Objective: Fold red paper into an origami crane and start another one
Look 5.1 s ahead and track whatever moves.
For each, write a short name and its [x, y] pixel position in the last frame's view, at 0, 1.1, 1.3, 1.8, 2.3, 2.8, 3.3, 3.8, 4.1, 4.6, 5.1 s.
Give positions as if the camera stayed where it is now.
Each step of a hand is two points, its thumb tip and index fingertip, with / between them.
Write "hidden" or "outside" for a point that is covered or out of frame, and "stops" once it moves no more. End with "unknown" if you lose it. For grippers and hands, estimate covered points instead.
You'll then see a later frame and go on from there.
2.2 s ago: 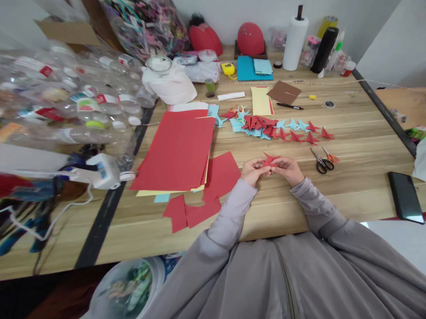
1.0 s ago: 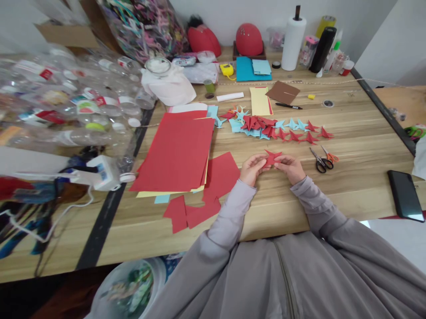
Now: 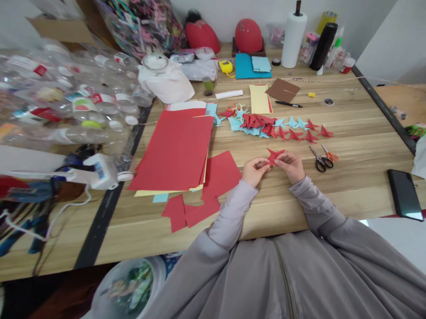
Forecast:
right hand: [273, 161]/[277, 160] [272, 168]/[271, 165] stops

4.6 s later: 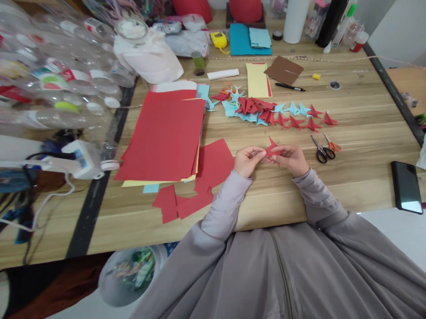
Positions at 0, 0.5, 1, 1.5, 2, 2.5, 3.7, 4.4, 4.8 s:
left hand: [269, 153]/[265, 152] [270, 153]/[264, 155] [270, 154]/[263, 154] [271, 155]/[259, 150] [268, 154]/[255, 149] [272, 158]/[261, 152] [273, 160]/[266, 151] [271, 159]/[264, 150] [270, 156]/[267, 149]

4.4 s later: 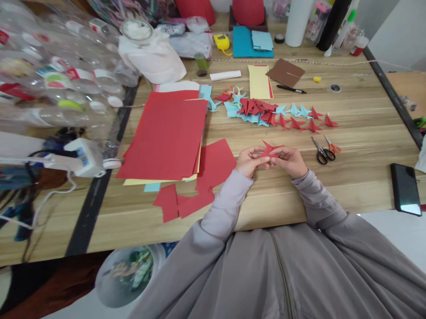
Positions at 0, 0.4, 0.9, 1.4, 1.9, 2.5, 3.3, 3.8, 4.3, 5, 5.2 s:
left hand: [272, 159]/[265, 151] [271, 157]/[268, 150] [272, 157]/[266, 150] [273, 159]/[268, 150] [269, 157]/[270, 148] [259, 145]/[264, 145] [271, 156]/[265, 148] [271, 157]/[266, 149] [269, 156]/[267, 153] [267, 152]/[256, 148] [268, 152]/[257, 147]

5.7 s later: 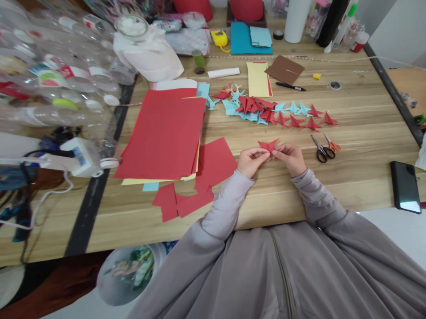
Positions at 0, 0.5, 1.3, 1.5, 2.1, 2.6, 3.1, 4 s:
left hand: [271, 154]/[269, 152] [272, 154]/[264, 154] [272, 154]/[263, 153] [270, 152]/[262, 151] [271, 153]/[262, 149] [271, 153]/[261, 148] [272, 153]/[262, 147] [270, 156]/[268, 145]

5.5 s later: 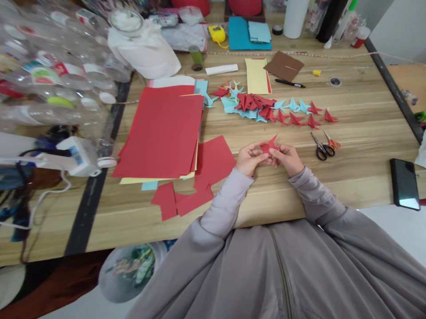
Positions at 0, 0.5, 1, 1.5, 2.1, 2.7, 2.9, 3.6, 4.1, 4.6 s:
right hand: [269, 149]/[273, 159] [268, 151]/[271, 163] [272, 146]/[278, 147] [273, 147]/[276, 146] [268, 155]/[268, 154] [270, 153]/[267, 154] [270, 152]/[270, 153] [270, 150]/[273, 151] stops

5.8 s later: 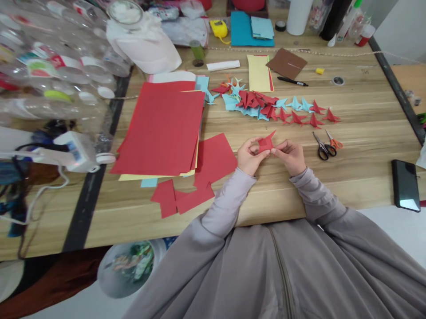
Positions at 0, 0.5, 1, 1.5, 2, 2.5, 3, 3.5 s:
left hand: [272, 152]/[262, 139] [271, 151]/[265, 137] [264, 143]/[265, 139] [272, 151]/[264, 139] stops

